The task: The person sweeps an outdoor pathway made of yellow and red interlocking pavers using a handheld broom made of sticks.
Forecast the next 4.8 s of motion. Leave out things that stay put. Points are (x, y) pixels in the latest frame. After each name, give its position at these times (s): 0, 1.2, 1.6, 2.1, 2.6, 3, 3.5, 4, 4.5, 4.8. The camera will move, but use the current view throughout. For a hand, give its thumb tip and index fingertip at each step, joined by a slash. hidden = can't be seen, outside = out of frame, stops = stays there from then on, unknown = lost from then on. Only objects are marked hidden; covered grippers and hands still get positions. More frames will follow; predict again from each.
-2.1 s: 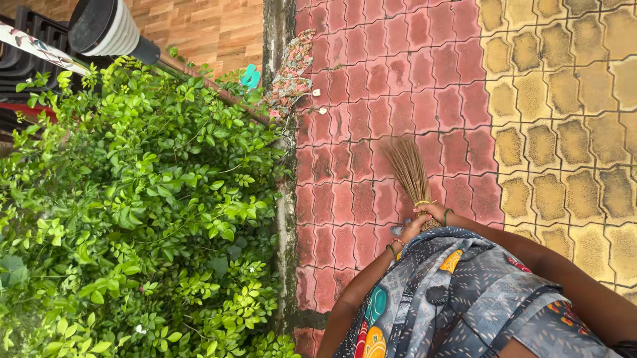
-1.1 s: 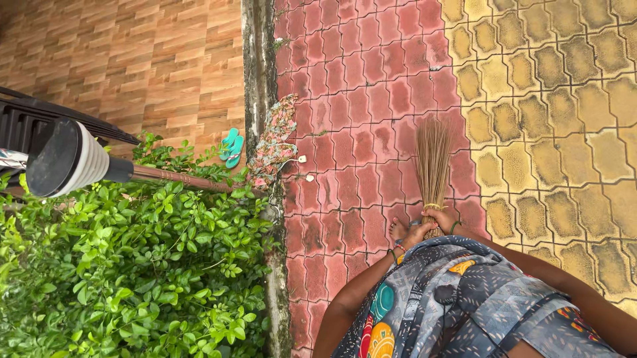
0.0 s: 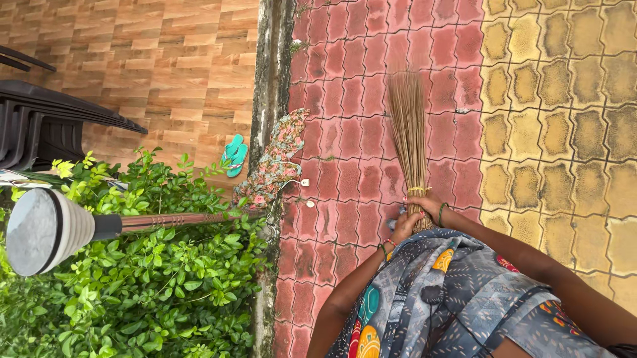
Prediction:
stick broom with yellow binding: (411, 149) (426, 88) (399, 41) (403, 34) outside outside outside outside outside outside
left hand: (427, 211)/(431, 212) (437, 125)/(444, 122) (417, 89)/(422, 96) (415, 60)/(422, 68) (421, 11)/(426, 18) outside outside outside outside outside
right hand: (406, 198)/(407, 196) (412, 117)/(407, 123) (397, 83)/(397, 85) (395, 65)/(395, 71) (396, 22)/(397, 28) outside/(407, 5) outside outside outside outside

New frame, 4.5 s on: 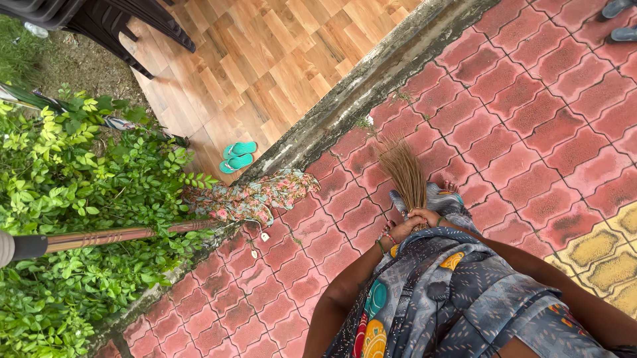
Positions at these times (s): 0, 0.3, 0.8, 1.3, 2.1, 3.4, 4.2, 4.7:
stick broom with yellow binding: (408, 181) (436, 131) (436, 132) (423, 108) (360, 72) (315, 60) (301, 79) (315, 156)
left hand: (431, 213)/(439, 217) (446, 180)/(451, 187) (472, 152)/(478, 155) (459, 148)/(463, 151) (393, 111)/(401, 116) (352, 82)/(353, 76) (354, 80)/(349, 76) (341, 119)/(342, 116)
right hand: (406, 208)/(404, 211) (426, 168)/(425, 170) (441, 159)/(438, 165) (437, 144)/(438, 150) (375, 111)/(377, 115) (334, 88)/(340, 91) (330, 92)/(334, 93) (342, 141)/(346, 143)

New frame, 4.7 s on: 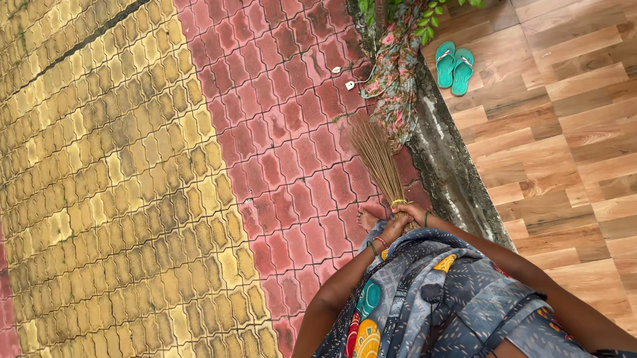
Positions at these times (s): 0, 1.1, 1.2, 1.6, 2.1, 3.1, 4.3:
stick broom with yellow binding: (385, 174) (320, 144) (309, 127) (307, 127) (305, 65) (245, 59) outside
left hand: (414, 215)/(418, 216) (344, 180)/(351, 186) (339, 173)/(344, 179) (334, 139)/(342, 143) (328, 111)/(335, 114) (265, 81)/(275, 89) (235, 16)/(245, 22)
right hand: (390, 207)/(388, 210) (331, 177)/(333, 181) (322, 167)/(323, 171) (318, 149)/(320, 154) (314, 104)/(313, 108) (250, 86)/(251, 90) (241, 25)/(244, 29)

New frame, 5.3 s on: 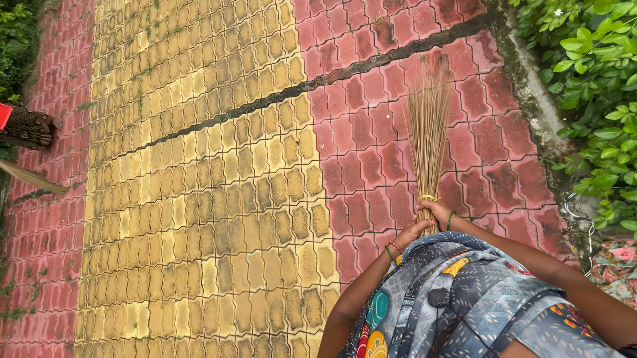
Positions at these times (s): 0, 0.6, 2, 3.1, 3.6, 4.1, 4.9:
stick broom with yellow binding: (428, 151) (434, 130) (403, 35) outside outside outside outside
left hand: (434, 218)/(439, 220) (426, 187)/(432, 184) (401, 57)/(408, 65) outside outside outside outside
right hand: (417, 200)/(415, 200) (413, 170)/(413, 171) (390, 67)/(389, 71) outside outside outside outside

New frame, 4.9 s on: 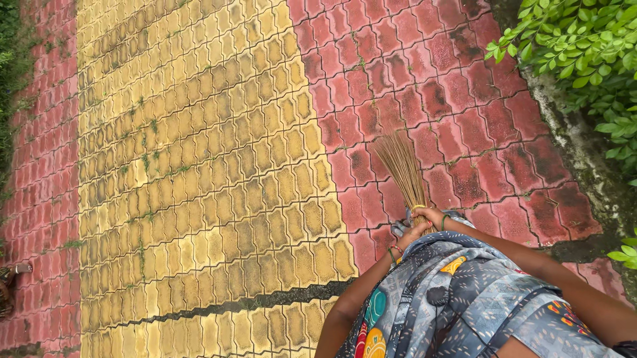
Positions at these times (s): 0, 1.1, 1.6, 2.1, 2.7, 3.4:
stick broom with yellow binding: (407, 179) (427, 92) (393, 69) (367, 5) (376, 2) outside
left hand: (435, 220)/(442, 226) (421, 130)/(427, 131) (410, 95)/(415, 94) (375, 55)/(379, 43) (366, 34)/(372, 45) outside
right hand: (408, 212)/(407, 216) (410, 127)/(408, 133) (389, 98)/(389, 103) (362, 42)/(361, 47) (363, 42)/(364, 46) (362, 4)/(361, 10)

